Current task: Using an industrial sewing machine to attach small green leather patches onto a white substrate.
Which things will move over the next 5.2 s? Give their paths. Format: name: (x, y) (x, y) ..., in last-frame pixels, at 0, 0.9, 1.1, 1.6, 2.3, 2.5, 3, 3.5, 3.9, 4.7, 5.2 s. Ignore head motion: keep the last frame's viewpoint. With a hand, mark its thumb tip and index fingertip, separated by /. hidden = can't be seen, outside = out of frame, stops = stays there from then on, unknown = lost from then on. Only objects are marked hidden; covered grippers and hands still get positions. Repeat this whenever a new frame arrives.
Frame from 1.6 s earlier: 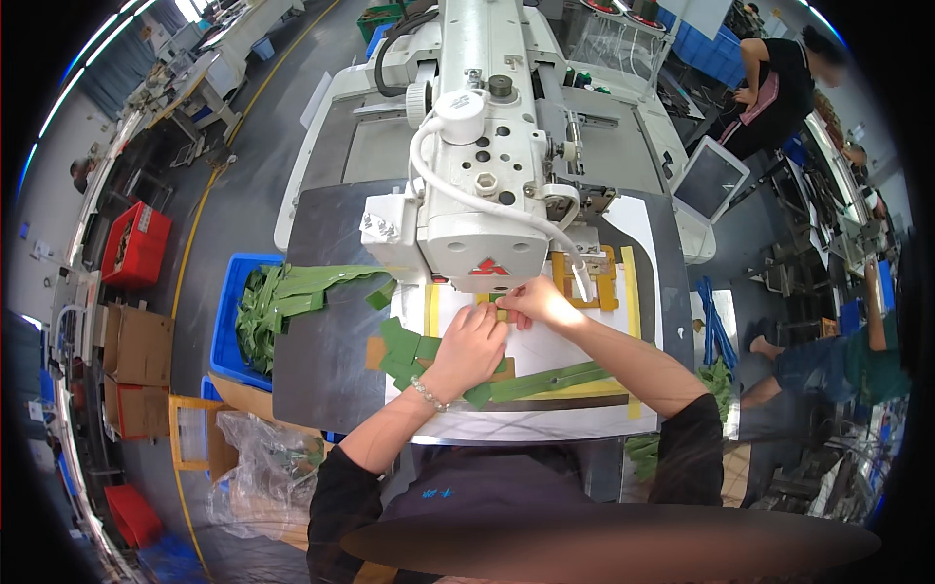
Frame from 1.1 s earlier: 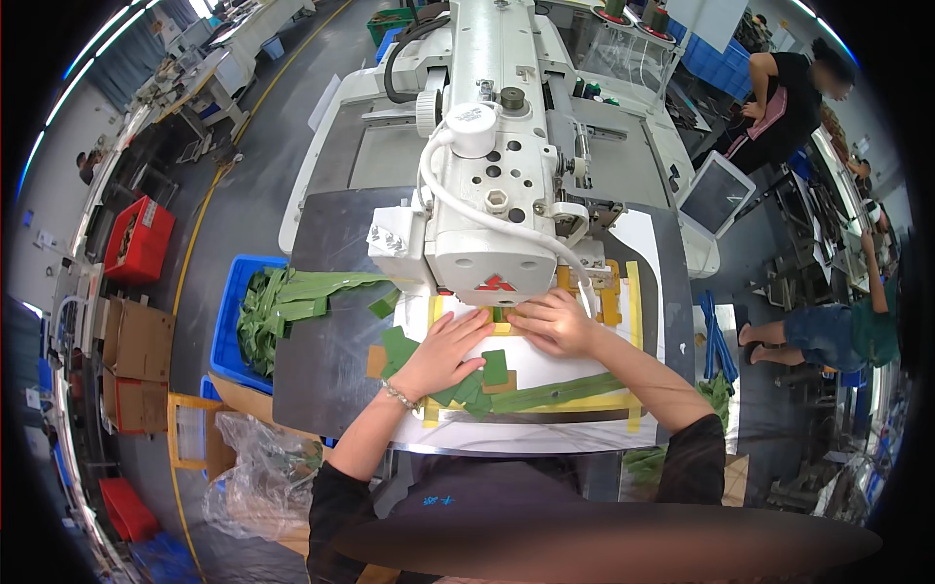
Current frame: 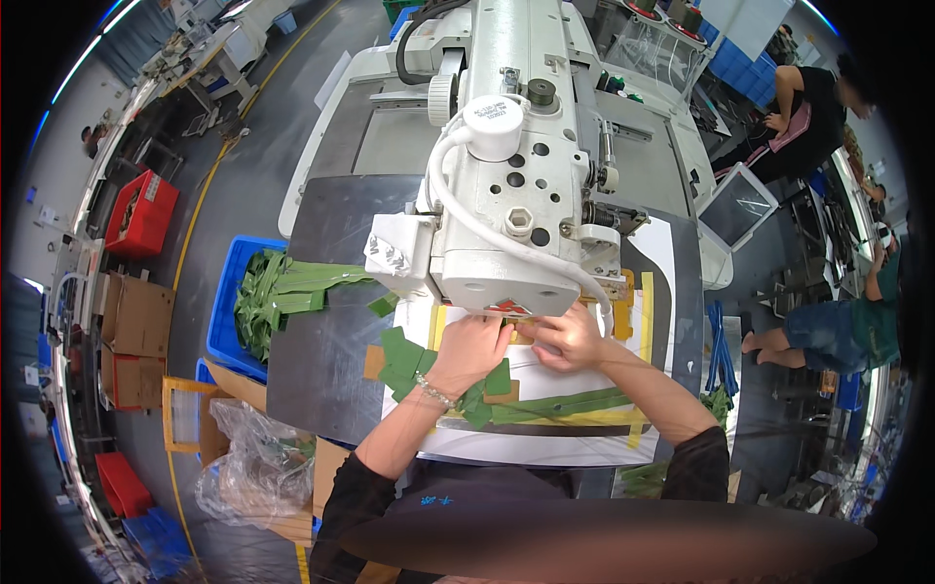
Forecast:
long green strap: (562, 404) (562, 404) (562, 404) (573, 404) (591, 327) (587, 327) (590, 326) (595, 324) (590, 325) (569, 323) (627, 329)
left hand: (509, 329)/(497, 324) (503, 330)/(494, 328) (485, 346)/(474, 344) (534, 416)/(543, 396) (542, 373)/(545, 336) (542, 380)/(542, 334) (539, 374)/(536, 330) unknown
right hand: (540, 347)/(522, 327) (532, 343)/(522, 330) (526, 341)/(524, 333) (616, 391)/(623, 381) (641, 345)/(640, 336) (639, 338)/(637, 329) (646, 335)/(644, 327) (656, 336)/(654, 337) (663, 335)/(659, 321) (554, 295)/(554, 278) (559, 334)/(551, 325)

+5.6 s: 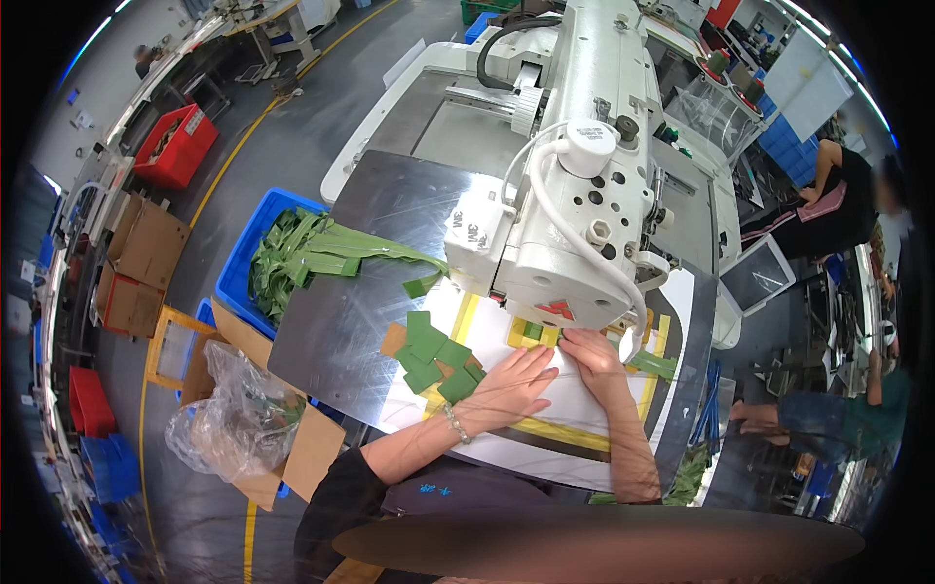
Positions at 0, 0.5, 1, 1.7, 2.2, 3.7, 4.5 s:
left hand: (547, 403)/(556, 370) (547, 403)/(554, 370) (547, 404)/(554, 371) (546, 408)/(550, 377) (542, 411)/(548, 382) stops
right hand: (572, 354)/(565, 343) (574, 357)/(565, 342) (572, 356)/(566, 345) (569, 362)/(565, 352) (569, 369)/(567, 357) (552, 347)/(538, 338) (552, 355)/(539, 335)

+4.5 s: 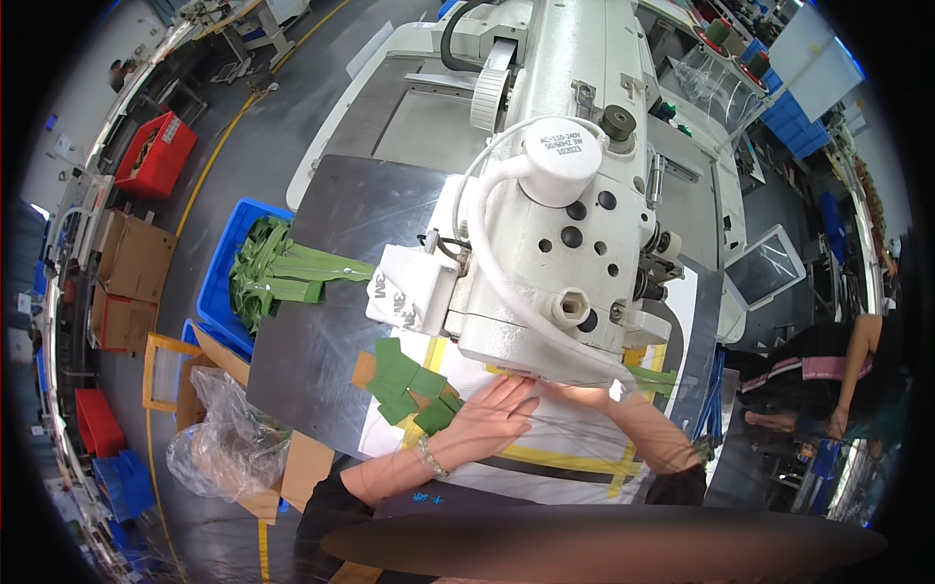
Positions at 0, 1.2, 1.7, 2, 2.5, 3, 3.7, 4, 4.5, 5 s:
long green strap: (649, 380) (658, 386) (655, 386) (646, 384) (608, 373) (610, 370) (610, 374) (609, 372) (605, 371) (601, 369)
left hand: (527, 427)/(534, 401) (531, 426)/(538, 397) (533, 425)/(542, 393) (534, 422)/(543, 391) (490, 369)/(504, 346) (494, 369)/(514, 349) (493, 364)/(519, 351) (491, 363)/(520, 351) (492, 362)/(519, 349) (497, 363)/(512, 350)
right hand: (540, 371)/(525, 350) (569, 379)/(559, 364) (569, 378)/(560, 364) (558, 381)/(547, 365) (540, 380)/(539, 361) (540, 378)/(540, 361) (542, 383)/(539, 363) (540, 382)/(536, 359) (537, 380)/(531, 354) (535, 379)/(527, 351)

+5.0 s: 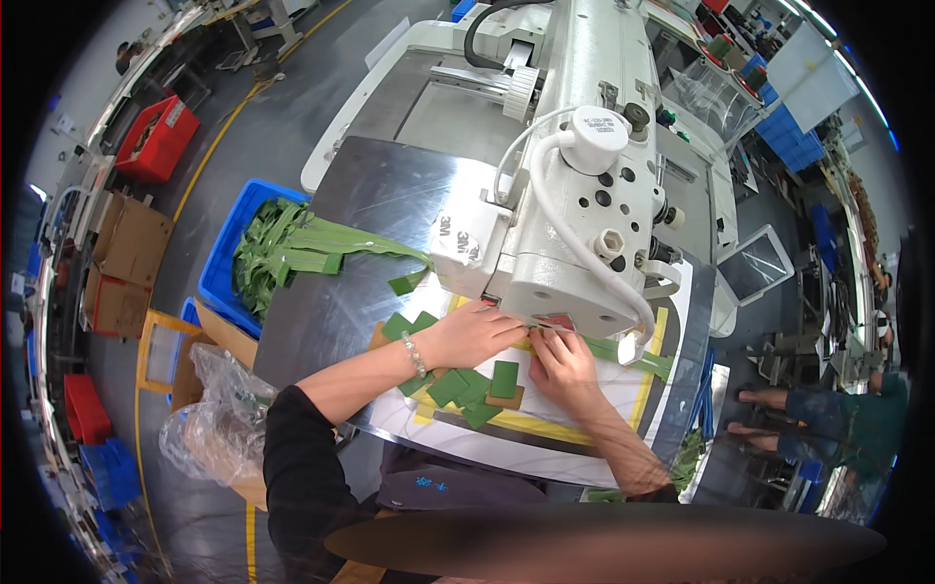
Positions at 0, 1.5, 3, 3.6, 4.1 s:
long green strap: (605, 349) (599, 350) (601, 343) (602, 327) (604, 323)
left hand: (507, 342)/(522, 330) (504, 341)/(523, 319) (501, 341)/(522, 314) (481, 321)/(480, 293) (509, 324)/(506, 296)
right hand: (541, 359)/(536, 330) (534, 353)/(536, 325) (532, 349)/(533, 326) (531, 340)/(537, 333) (544, 337)/(546, 316)

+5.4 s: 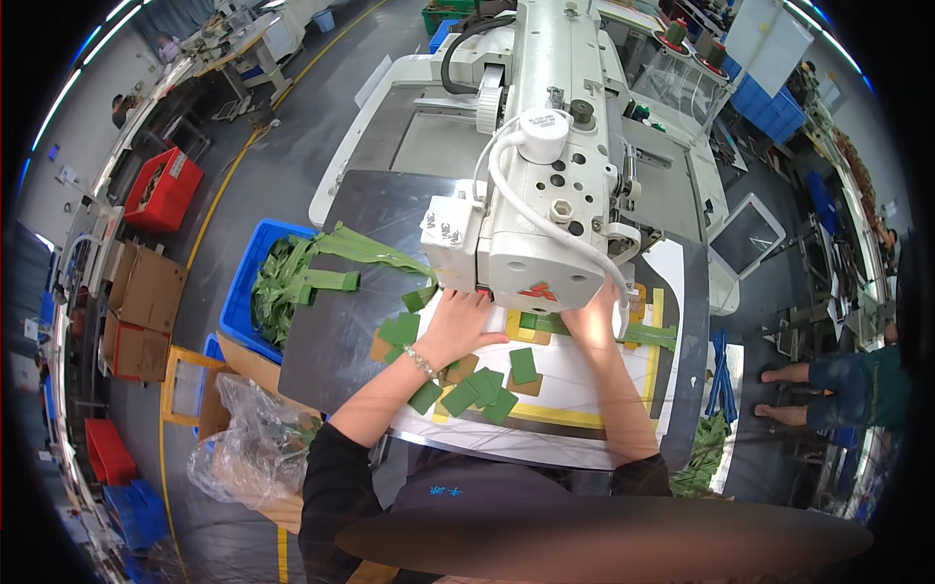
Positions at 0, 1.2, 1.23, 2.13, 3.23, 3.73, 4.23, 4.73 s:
long green strap: (562, 326) (549, 383) (549, 383) (517, 381) (414, 281) (411, 271) (380, 242) (378, 246)
bunch of green straps: (373, 251) (373, 251) (373, 251) (373, 251) (373, 251) (394, 240) (362, 231) (358, 237)
left hand: (510, 340)/(491, 292) (522, 344)/(537, 323) (523, 343)/(538, 321) (523, 353)/(538, 330) (308, 293)/(266, 265) (407, 300)/(419, 275) (361, 279)/(373, 250) (388, 314)/(376, 277)
right hand: (557, 298)/(577, 264) (554, 405)/(568, 414) (556, 404)/(569, 413) (517, 416)/(535, 427) (528, 370)/(532, 338) (536, 376)/(538, 357) (540, 373)/(542, 362) (541, 372)/(541, 363)

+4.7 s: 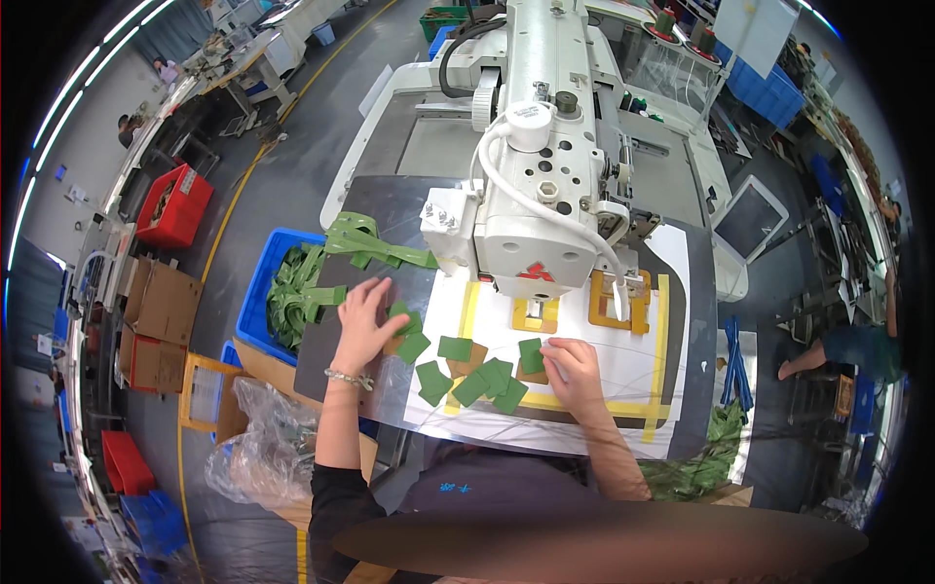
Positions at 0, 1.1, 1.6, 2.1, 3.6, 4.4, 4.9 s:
green leather patch with brown back: (405, 320) (545, 439) (545, 446) (548, 436) (550, 426) (547, 426) (538, 436)
left hand: (396, 314)/(383, 279) (524, 455)/(541, 455) (535, 462)/(536, 446) (542, 440)/(534, 435) (549, 425)/(532, 429) (551, 433)/(525, 440) (531, 443)/(497, 433)
right hand: (548, 363)/(547, 354) (545, 432)/(544, 432) (547, 440)/(549, 442) (546, 442)/(551, 433) (552, 433)/(558, 431) (555, 428)/(556, 431) (537, 441)/(543, 439)

